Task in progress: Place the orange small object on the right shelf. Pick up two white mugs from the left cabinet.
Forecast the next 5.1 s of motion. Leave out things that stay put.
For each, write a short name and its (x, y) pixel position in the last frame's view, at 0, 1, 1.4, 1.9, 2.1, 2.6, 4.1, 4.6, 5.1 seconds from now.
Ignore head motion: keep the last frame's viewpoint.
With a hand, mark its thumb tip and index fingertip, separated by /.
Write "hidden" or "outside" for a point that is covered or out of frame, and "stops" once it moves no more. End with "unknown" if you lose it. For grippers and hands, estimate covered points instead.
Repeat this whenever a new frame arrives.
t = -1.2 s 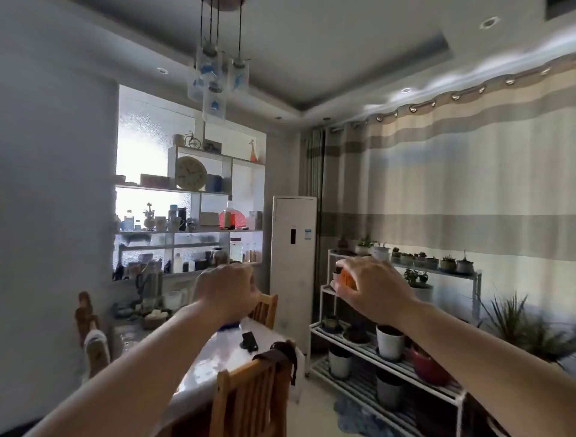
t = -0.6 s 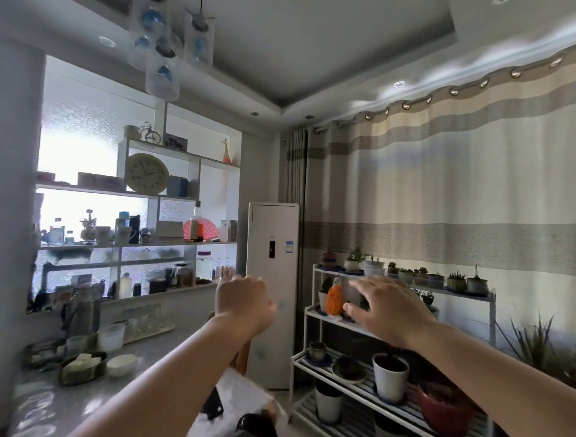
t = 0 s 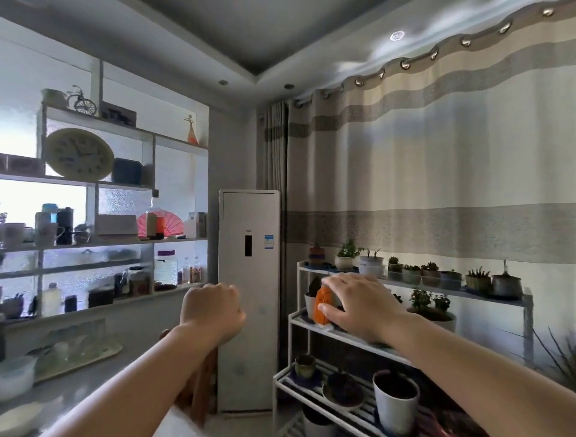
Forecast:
left hand: (241, 302)/(231, 299) (229, 249)/(224, 249) (210, 250)/(207, 251) (184, 244)/(179, 245) (167, 243)/(163, 244) (132, 239)/(125, 239) (52, 237)/(45, 238) (46, 226)/(39, 228) (38, 227)/(38, 229)
right hand: (317, 302)/(319, 275) (264, 246)/(264, 237) (244, 246)/(242, 238) (214, 240)/(211, 235) (199, 242)/(195, 237) (157, 238)/(152, 232) (70, 232)/(69, 229) (62, 235)/(60, 231) (60, 233)/(60, 227)

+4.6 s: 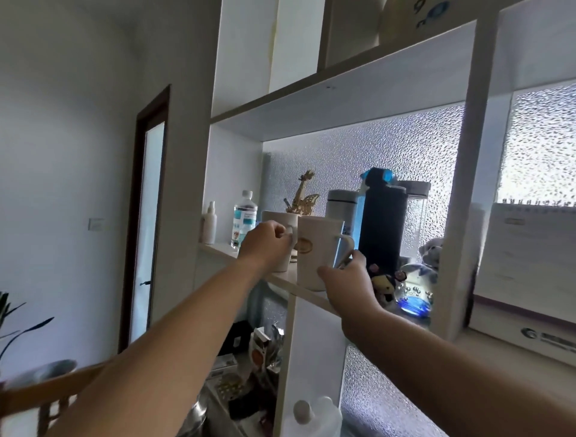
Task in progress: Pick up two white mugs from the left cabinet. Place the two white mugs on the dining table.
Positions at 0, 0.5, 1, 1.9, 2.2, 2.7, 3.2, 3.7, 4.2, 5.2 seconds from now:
white mug: (280, 240) (277, 239) (283, 242) (201, 254) (92, 310) outside outside outside outside outside
white mug: (319, 252) (319, 252) (324, 255) (275, 251) (183, 311) outside outside outside outside outside
left hand: (293, 227)/(289, 232) (294, 227)/(304, 234) (292, 224)/(296, 237) (198, 246)/(207, 262) (76, 309)/(91, 333) outside outside outside unknown
right hand: (321, 268)/(339, 250) (322, 257)/(342, 239) (341, 235)/(334, 243) (287, 239)/(280, 257) (193, 304)/(180, 321) outside outside outside outside outside

